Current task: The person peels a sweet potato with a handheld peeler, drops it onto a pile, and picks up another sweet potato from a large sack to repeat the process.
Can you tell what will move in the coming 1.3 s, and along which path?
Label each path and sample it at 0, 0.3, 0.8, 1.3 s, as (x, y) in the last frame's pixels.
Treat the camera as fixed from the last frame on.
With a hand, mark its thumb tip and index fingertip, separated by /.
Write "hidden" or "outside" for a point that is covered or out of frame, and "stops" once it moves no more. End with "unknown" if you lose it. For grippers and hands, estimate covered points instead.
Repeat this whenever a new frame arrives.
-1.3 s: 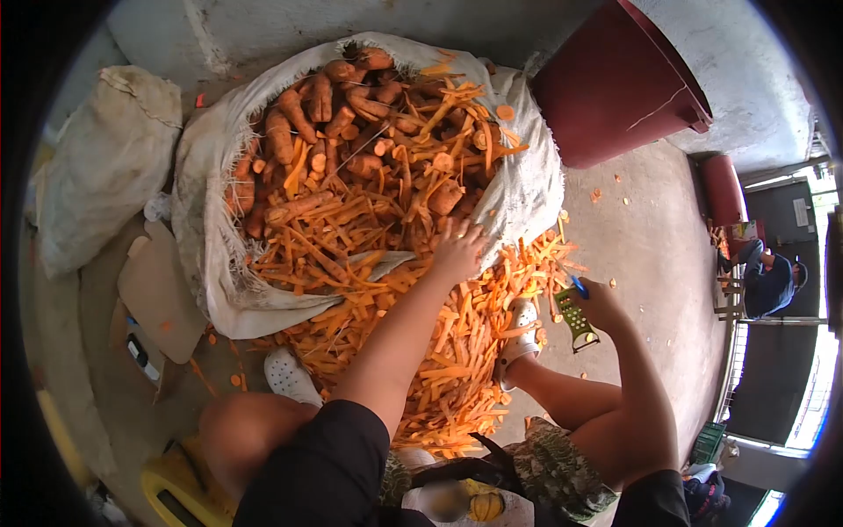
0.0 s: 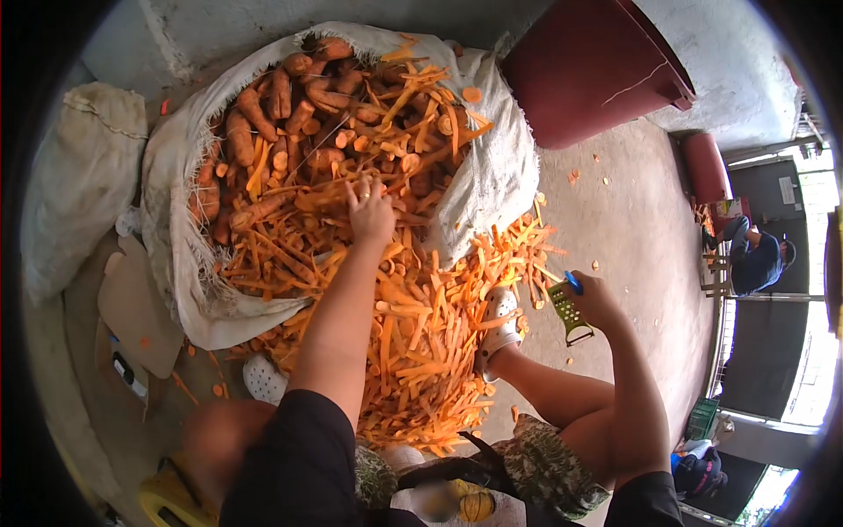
blue-handled knife: (570, 281) (576, 297) (578, 305) (589, 304)
green handheld grater-peeler: (570, 312) (574, 323) (582, 325) (595, 330)
left hand: (390, 206)/(387, 197) (394, 203)/(398, 190) (414, 195)/(421, 184) (407, 195)/(403, 171)
right hand: (566, 288)/(568, 288) (574, 303)/(575, 298) (590, 313)/(585, 299) (602, 315)/(599, 303)

